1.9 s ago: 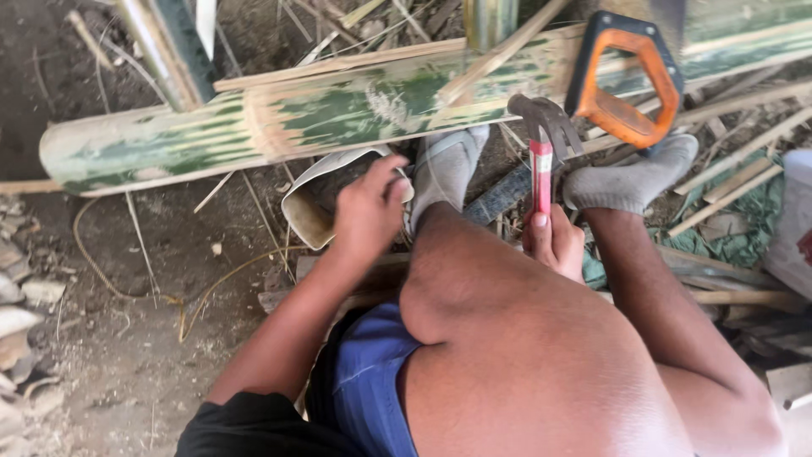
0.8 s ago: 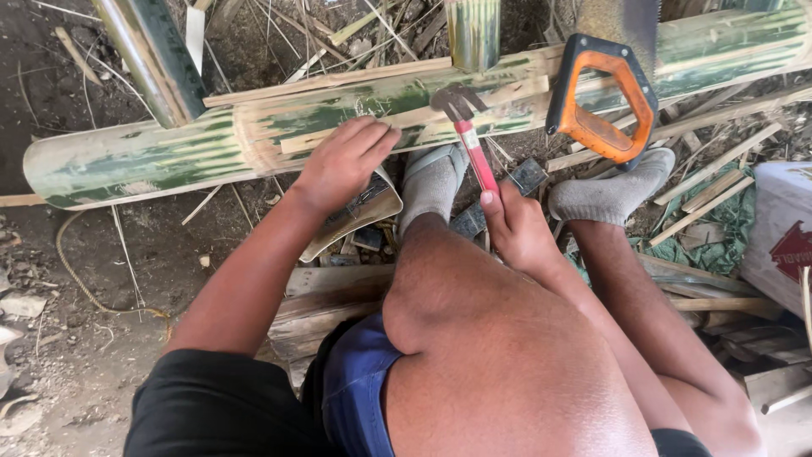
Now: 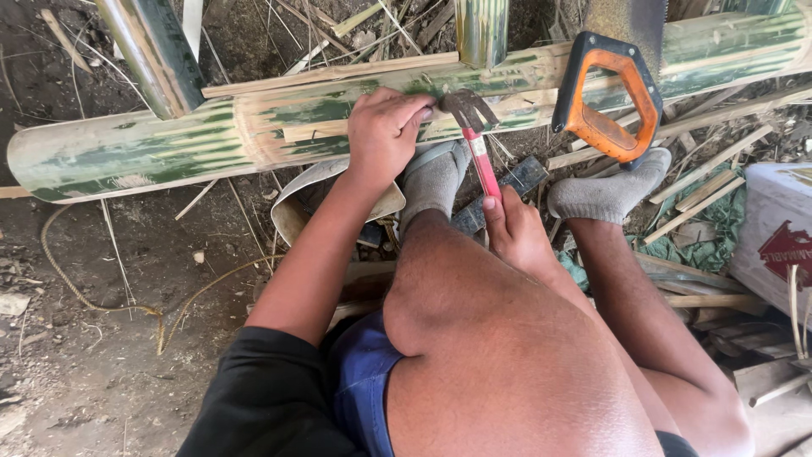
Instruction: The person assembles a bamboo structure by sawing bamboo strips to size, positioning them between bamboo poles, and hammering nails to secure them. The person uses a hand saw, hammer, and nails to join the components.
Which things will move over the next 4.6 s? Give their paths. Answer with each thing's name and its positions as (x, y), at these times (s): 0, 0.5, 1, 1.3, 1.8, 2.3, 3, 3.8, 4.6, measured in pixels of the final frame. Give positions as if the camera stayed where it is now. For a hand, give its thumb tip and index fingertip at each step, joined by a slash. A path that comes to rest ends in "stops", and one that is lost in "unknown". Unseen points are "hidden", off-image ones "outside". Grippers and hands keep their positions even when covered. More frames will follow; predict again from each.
claw hammer with red handle: (480, 155) (490, 161) (505, 203) (546, 220) (473, 150) (549, 118) (491, 16) outside outside
thin pale bamboo strip: (421, 116) (426, 117) (421, 115) (421, 113) (422, 110) outside outside outside outside
left hand: (427, 110)/(431, 99) (431, 118)/(427, 92) (428, 116)/(424, 91) (427, 115)/(422, 92) (426, 116)/(421, 87) (401, 42)/(387, 9) outside outside outside
right hand: (490, 197)/(497, 211) (494, 198)/(496, 213) (503, 215)/(498, 225) (515, 235)/(499, 235) (491, 201)/(500, 215) (538, 164)/(523, 186) (491, 72)/(476, 94) outside outside

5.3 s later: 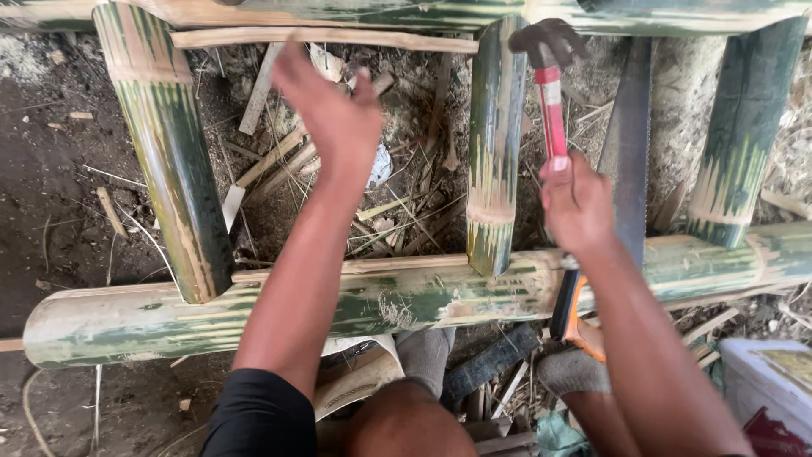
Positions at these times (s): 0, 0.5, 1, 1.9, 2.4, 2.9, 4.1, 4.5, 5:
claw hammer with red handle: (552, 102) (494, 194) (496, 131) (496, 115) (494, 101) (499, 197) (495, 129) (489, 183) (504, 140)
left hand: (360, 67)/(308, 34) (393, 72)/outside (388, 60)/outside (399, 71)/outside (402, 71)/outside (392, 71)/outside (386, 64)/outside (387, 74)/outside (392, 76)/outside
right hand: (552, 159)/(547, 176) (554, 167)/(553, 159) (543, 123)/(565, 119) (502, 163)/(490, 179) (500, 137)/(500, 159) (524, 205)/(550, 193) (519, 176)/(543, 163) (525, 185)/(545, 172) (529, 166)/(530, 169)

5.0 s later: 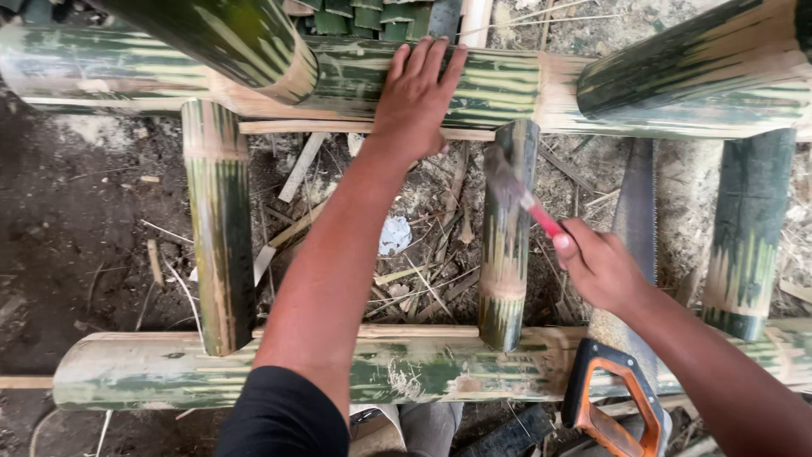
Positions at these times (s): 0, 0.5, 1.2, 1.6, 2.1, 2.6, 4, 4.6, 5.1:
claw hammer with red handle: (534, 209) (491, 166) (465, 165) (510, 159) (519, 248) (523, 254) (511, 224) (515, 205) (525, 308)
left hand: (433, 143)/(459, 46) (425, 140)/(429, 46) (417, 135)/(429, 45) (417, 131)/(431, 43) (434, 142)/(454, 42) (423, 137)/(446, 42) (422, 132)/(456, 53) (422, 127)/(459, 52) (429, 127)/(462, 49)
right hand: (558, 237)/(558, 238) (512, 211)/(506, 221) (489, 205)/(488, 225) (526, 211)/(526, 229) (562, 271)/(567, 251) (551, 250)/(573, 240) (535, 254)/(559, 244) (545, 253)/(573, 242) (545, 260)/(574, 249)

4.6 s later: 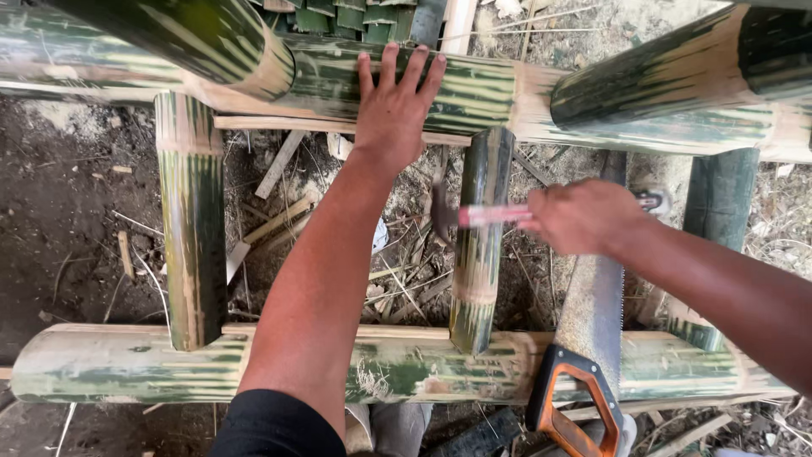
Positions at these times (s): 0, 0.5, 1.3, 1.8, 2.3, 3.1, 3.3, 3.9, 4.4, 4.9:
claw hammer with red handle: (492, 215) (498, 316) (477, 301) (498, 187) (491, 333) (486, 201) (501, 182) (425, 240) (304, 167) (344, 189)
left hand: (402, 132)/(441, 60) (410, 132)/(444, 56) (402, 129)/(445, 55) (413, 140)/(442, 59) (396, 120)/(446, 58) (391, 122)/(447, 58) (395, 120)/(446, 57) (214, 147)/(180, 75) (223, 125)/(206, 40) (221, 136)/(208, 46)
right hand: (518, 263)/(546, 253) (519, 270)/(548, 259) (501, 283)/(502, 270) (511, 244)/(541, 239) (508, 278)/(522, 263) (513, 237)/(535, 230) (512, 225)/(537, 220) (450, 266)/(465, 265) (318, 203)/(332, 214) (364, 222)/(387, 224)

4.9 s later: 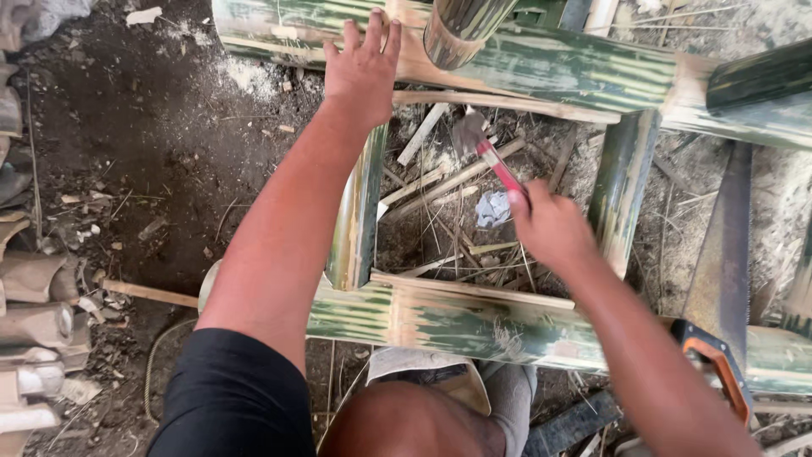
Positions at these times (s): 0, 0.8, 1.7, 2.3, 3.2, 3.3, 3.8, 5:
claw hammer with red handle: (495, 160) (457, 163) (479, 205) (479, 184) (462, 164) (452, 220) (461, 241) (459, 184)
left hand: (382, 100)/(394, 13) (376, 97)/(393, 35) (393, 95)/outside (382, 59)/outside (386, 58)/outside (383, 58)/outside (384, 61)/outside (386, 64)/outside
right hand: (516, 192)/(529, 198) (472, 183)/(488, 181) (507, 192)/(526, 182) (498, 167)/(530, 166) (475, 182)/(495, 185) (474, 215)/(497, 205) (480, 218)/(512, 204) (489, 191)/(500, 187)

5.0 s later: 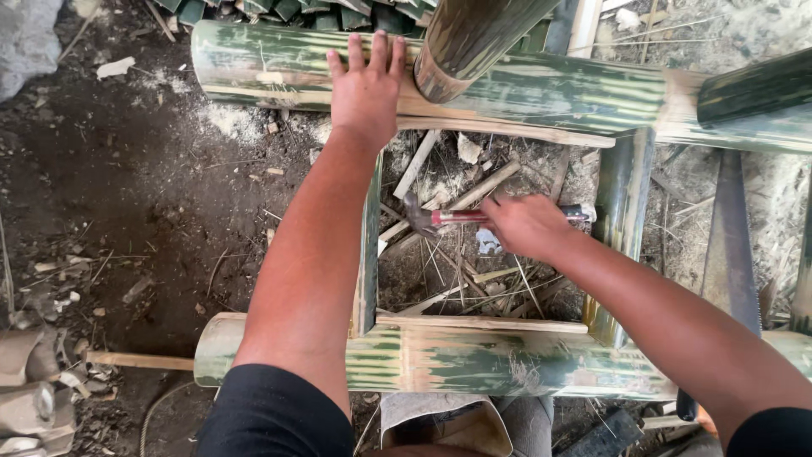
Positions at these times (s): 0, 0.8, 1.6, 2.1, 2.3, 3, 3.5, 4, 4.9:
claw hammer with red handle: (459, 217) (481, 203) (465, 263) (457, 213) (459, 214) (464, 242) (468, 177) (463, 183) (468, 166)
right hand: (489, 222)/(499, 217) (508, 198)/(492, 196) (484, 250)/(510, 236) (484, 235)/(493, 225) (486, 234)/(482, 227) (490, 224)/(480, 223) (484, 223)/(489, 217) (479, 217)/(500, 217) (484, 209)/(502, 196)

